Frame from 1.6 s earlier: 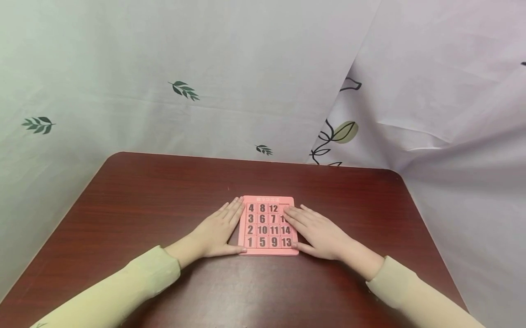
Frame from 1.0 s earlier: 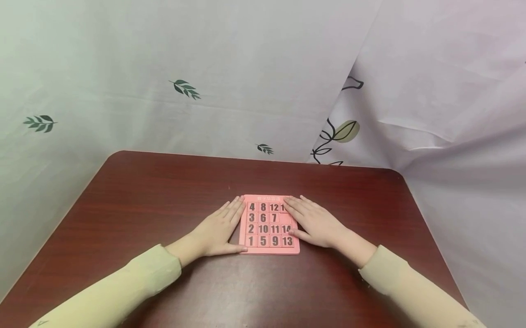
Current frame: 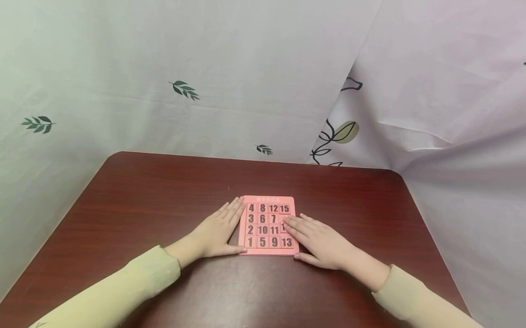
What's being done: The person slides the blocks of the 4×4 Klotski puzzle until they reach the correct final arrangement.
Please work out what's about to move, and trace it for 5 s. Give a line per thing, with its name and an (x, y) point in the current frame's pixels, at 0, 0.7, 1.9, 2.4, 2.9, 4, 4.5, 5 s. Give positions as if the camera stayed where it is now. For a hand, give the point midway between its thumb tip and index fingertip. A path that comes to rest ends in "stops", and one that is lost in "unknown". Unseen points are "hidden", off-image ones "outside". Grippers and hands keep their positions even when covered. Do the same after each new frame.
right hand: (285, 242) (287, 244) (280, 255) (272, 263) (285, 261) (265, 261) (269, 263) (252, 262)

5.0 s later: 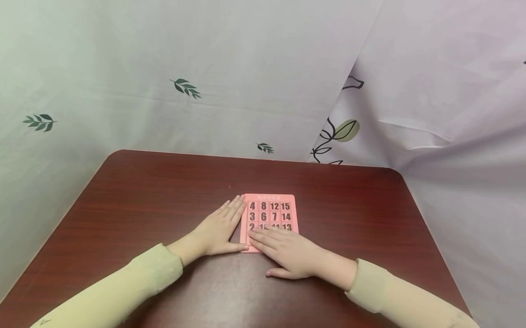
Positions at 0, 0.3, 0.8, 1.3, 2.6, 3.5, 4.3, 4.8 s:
pink number 1 tile: (252, 240) (264, 240) stops
pink number 2 tile: (251, 227) (251, 227) (251, 227) (252, 227) (251, 240) stops
pink number 3 tile: (252, 217) (252, 217) (252, 217) (252, 217) (252, 217) (252, 228) stops
right hand: (254, 260) (263, 260) (266, 245) (256, 241) (257, 227) stops

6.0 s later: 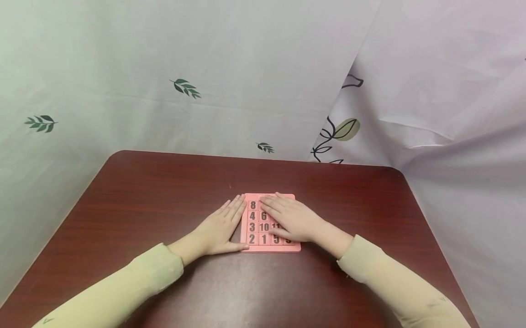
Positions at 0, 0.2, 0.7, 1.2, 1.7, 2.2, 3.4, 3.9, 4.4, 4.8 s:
pink number 14 tile: hidden hidden hidden hidden (287, 216) hidden (286, 206) stops
pink number 13 tile: hidden (287, 227) (287, 227) (287, 227) (287, 227) (287, 227) (287, 227) (287, 227) (286, 218) (286, 216)
right hand: (260, 220) (270, 219) (264, 219) (268, 217) (285, 219) (270, 218) (285, 219) (288, 240) stops

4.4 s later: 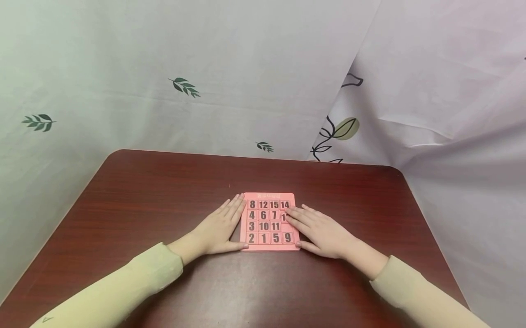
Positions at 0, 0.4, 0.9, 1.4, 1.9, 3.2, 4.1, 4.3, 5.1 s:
pink number 9 tile: (288, 238) (288, 238) (288, 235) (287, 227) stops
pink number 5 tile: (276, 238) (276, 238) (276, 238) (276, 238) (278, 237) (288, 238) hidden hidden hidden
pink number 1 tile: (264, 238) (264, 238) (264, 238) (264, 238) (264, 238) (264, 238) (265, 239) (276, 238) hidden
right hand: (286, 233) (287, 236) (290, 252) (286, 240) (278, 257) (291, 254) (267, 256) (276, 255) (253, 254)

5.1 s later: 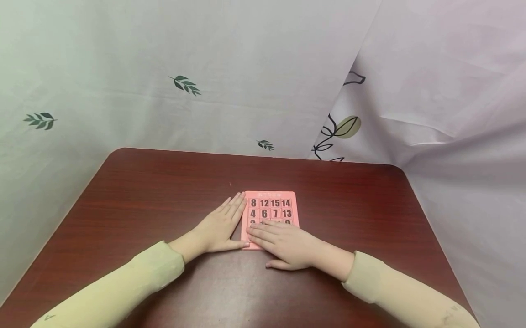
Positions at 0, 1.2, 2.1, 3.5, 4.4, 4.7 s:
pink number 2 tile: (254, 237) (265, 237) stops
pink number 3 tile: (253, 223) (253, 225) (253, 236) stops
pink number 4 tile: (253, 213) (253, 213) (253, 214) (253, 224) stops
right hand: (253, 253) (253, 240) (256, 236) (254, 217) (257, 224) (264, 217)

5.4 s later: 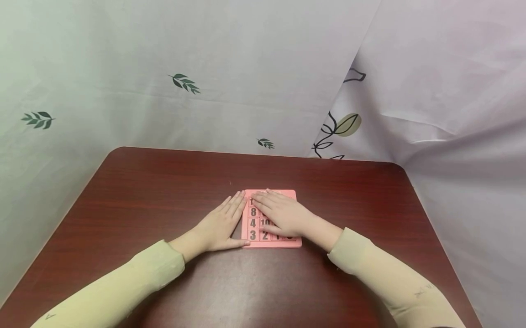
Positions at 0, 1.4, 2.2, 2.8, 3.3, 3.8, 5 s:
pink number 13 tile: hidden hidden (286, 213) (287, 212) (287, 205) stops
pink number 9 tile: hidden hidden (288, 223) (288, 223) (288, 223) (288, 223) (288, 212)
right hand: (252, 215) (266, 215) (276, 214) (284, 221) (287, 222) (286, 219) (289, 234)

